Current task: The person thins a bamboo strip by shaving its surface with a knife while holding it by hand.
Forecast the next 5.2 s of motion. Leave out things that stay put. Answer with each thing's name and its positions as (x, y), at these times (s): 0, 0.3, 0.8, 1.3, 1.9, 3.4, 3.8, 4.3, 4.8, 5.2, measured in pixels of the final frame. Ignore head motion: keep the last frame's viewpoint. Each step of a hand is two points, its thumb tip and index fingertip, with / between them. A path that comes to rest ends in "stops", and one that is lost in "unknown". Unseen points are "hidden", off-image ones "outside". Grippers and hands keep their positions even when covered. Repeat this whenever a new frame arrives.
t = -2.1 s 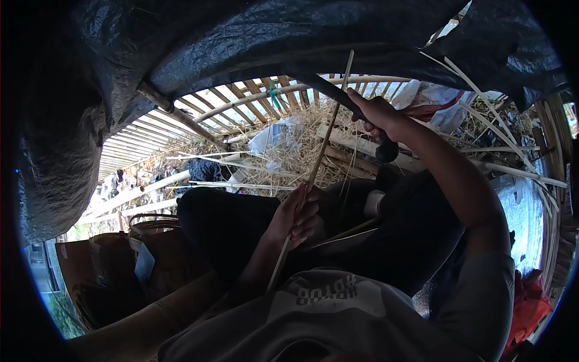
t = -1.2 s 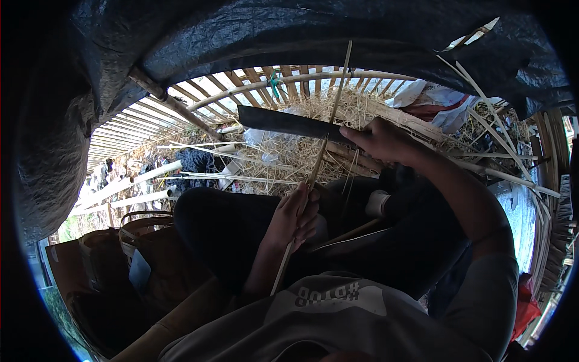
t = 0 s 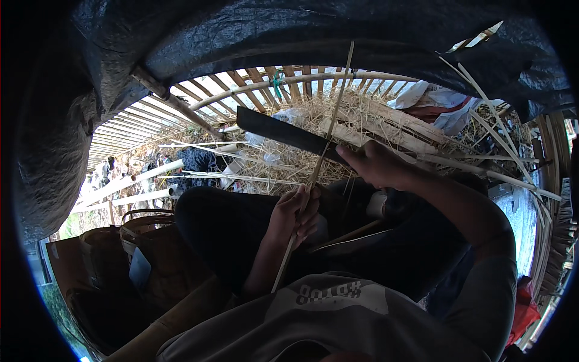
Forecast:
large dark-bladed knife: (313, 144) (316, 133) (298, 164) (294, 167) (296, 164) (291, 158) (289, 166) (288, 162) (296, 157) (309, 98)
right hand: (339, 147)/(366, 174) (344, 137)/(374, 163) (331, 152)/(351, 163) (324, 152)/(341, 166) (327, 151)/(348, 173) (311, 177)/(333, 169) (310, 174)/(343, 190) (310, 167)/(345, 188) (321, 164)/(346, 196) (339, 117)/(355, 157)

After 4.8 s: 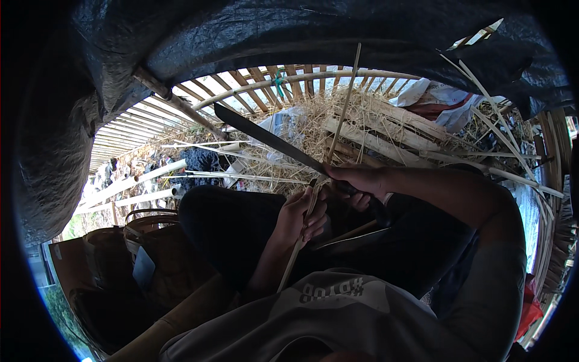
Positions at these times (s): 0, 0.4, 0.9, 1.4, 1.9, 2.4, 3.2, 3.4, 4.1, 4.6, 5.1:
large dark-bladed knife: (299, 156) (310, 97) (377, 81) (306, 148) (297, 161) (290, 162) (305, 100) (300, 138) (285, 162) (300, 134) (322, 121)
right hand: (324, 162)/(349, 194) (341, 116)/(357, 155) (394, 75)/(400, 109) (340, 148)/(367, 174) (315, 186)/(333, 193) (312, 172)/(333, 199) (338, 129)/(351, 168) (332, 144)/(355, 175) (311, 181)/(328, 200) (329, 157)/(344, 188) (356, 151)/(365, 129)

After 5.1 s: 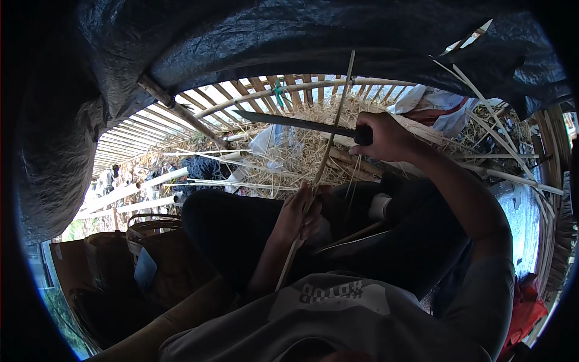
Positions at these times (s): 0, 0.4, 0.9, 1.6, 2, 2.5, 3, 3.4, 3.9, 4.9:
long thin bamboo strip: (321, 170) (323, 173) (324, 179) (317, 169) (323, 170) (312, 171) (315, 175) (320, 172) (339, 177) (322, 176)
large dark-bladed knife: (319, 127) (329, 133) (328, 151) (305, 162) (319, 139) (310, 153) (319, 144) (318, 137) (341, 82) (317, 117)
left hand: (302, 181)/(327, 198) (309, 184)/(324, 197) (312, 184)/(322, 202) (304, 178)/(314, 201) (309, 186)/(322, 205) (298, 177)/(312, 197) (300, 186)/(310, 210) (304, 187)/(317, 207) (323, 193)/(336, 210) (323, 166)/(327, 181)
right hand: (352, 155)/(361, 133) (350, 147)/(364, 138) (353, 168)/(370, 150) (332, 169)/(355, 154) (350, 150)/(372, 141) (338, 155)/(359, 139) (348, 146)/(370, 133) (350, 138)/(370, 132) (356, 102)/(374, 109) (335, 149)/(345, 153)

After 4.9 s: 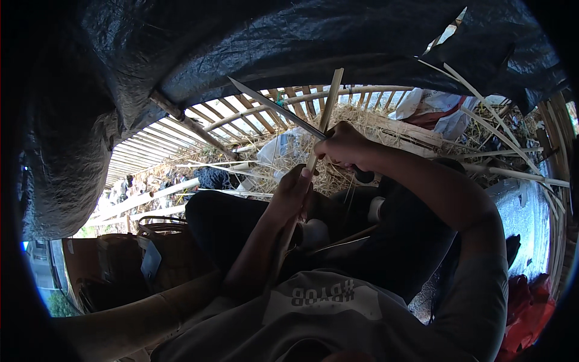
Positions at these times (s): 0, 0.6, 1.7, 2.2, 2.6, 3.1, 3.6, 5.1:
long thin bamboo strip: (307, 176) (302, 187) (276, 182) (296, 184) (303, 188) (306, 186) (303, 193) (300, 188)
large dark-bladed knife: (300, 123) (293, 143) (280, 110) (290, 162) (320, 116) (354, 86) (291, 170) (284, 162)
left hand: (306, 167)/(313, 182) (302, 173)/(313, 185) (277, 173)/(286, 191) (292, 174)/(300, 191) (298, 178)/(310, 193) (300, 176)/(310, 193) (298, 180)/(308, 198) (299, 179)/(305, 186)
right hand: (318, 151)/(328, 154) (309, 152)/(343, 159) (301, 115)/(336, 129) (308, 167)/(333, 156) (334, 119)/(357, 115) (361, 89)/(382, 106) (314, 172)/(338, 163) (310, 166)/(335, 160)

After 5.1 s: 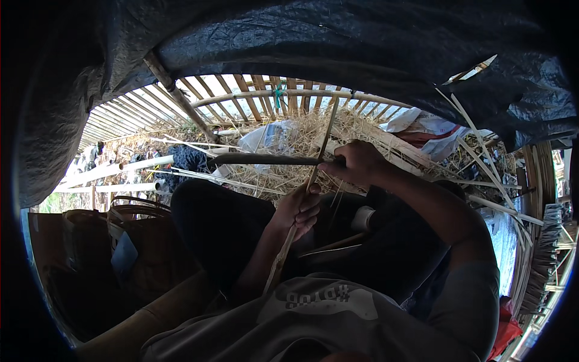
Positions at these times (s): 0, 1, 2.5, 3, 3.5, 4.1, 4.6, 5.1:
long thin bamboo strip: (308, 192) (315, 192) (312, 193) (306, 192) (316, 190) (322, 202) (319, 204) (315, 192)
large dark-bladed knife: (291, 160) (327, 122) (293, 172) (295, 169) (372, 95) (331, 127) (332, 115) (374, 97)
left hand: (306, 181)/(315, 191) (310, 183)/(320, 200) (313, 186)/(318, 195) (308, 181)/(313, 188) (312, 180)/(320, 197) (320, 191)/(324, 210) (319, 182)/(322, 209) (312, 186)/(319, 197)
right hand: (322, 170)/(344, 167) (344, 139)/(368, 155) (330, 180)/(349, 177) (330, 170)/(348, 159) (386, 106)/(401, 112) (348, 135)/(372, 138) (354, 121)/(369, 117) (386, 107)/(395, 114)

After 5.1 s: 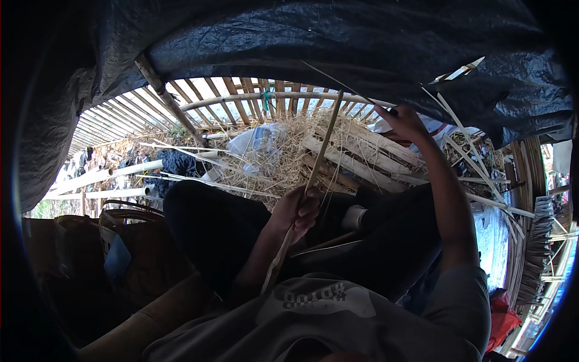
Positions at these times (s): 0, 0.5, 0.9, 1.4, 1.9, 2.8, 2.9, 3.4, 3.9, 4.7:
long thin bamboo strip: (308, 189) (302, 193) (296, 189) (302, 189) (302, 197) (299, 189) (300, 190) (304, 185) (302, 196) (303, 191)
large dark-bladed knife: (365, 97) (291, 169) (291, 161) (352, 97) (308, 146) (291, 167) (292, 165) (375, 99) (301, 166) (378, 106)
left hand: (306, 183)/(313, 194) (300, 186)/(307, 195) (298, 180)/(303, 188) (298, 180)/(307, 199) (302, 193)/(302, 207) (298, 186)/(303, 194) (299, 186)/(306, 194) (299, 182)/(308, 194) (303, 193)/(302, 204) (298, 184)/(306, 202)
right hand: (376, 107)/(385, 114) (320, 178)/(342, 170) (320, 162)/(340, 153) (367, 110)/(382, 126) (326, 154)/(350, 153) (318, 175)/(342, 167) (321, 172)/(343, 163) (382, 107)/(394, 126) (322, 174)/(345, 169) (379, 107)/(391, 127)

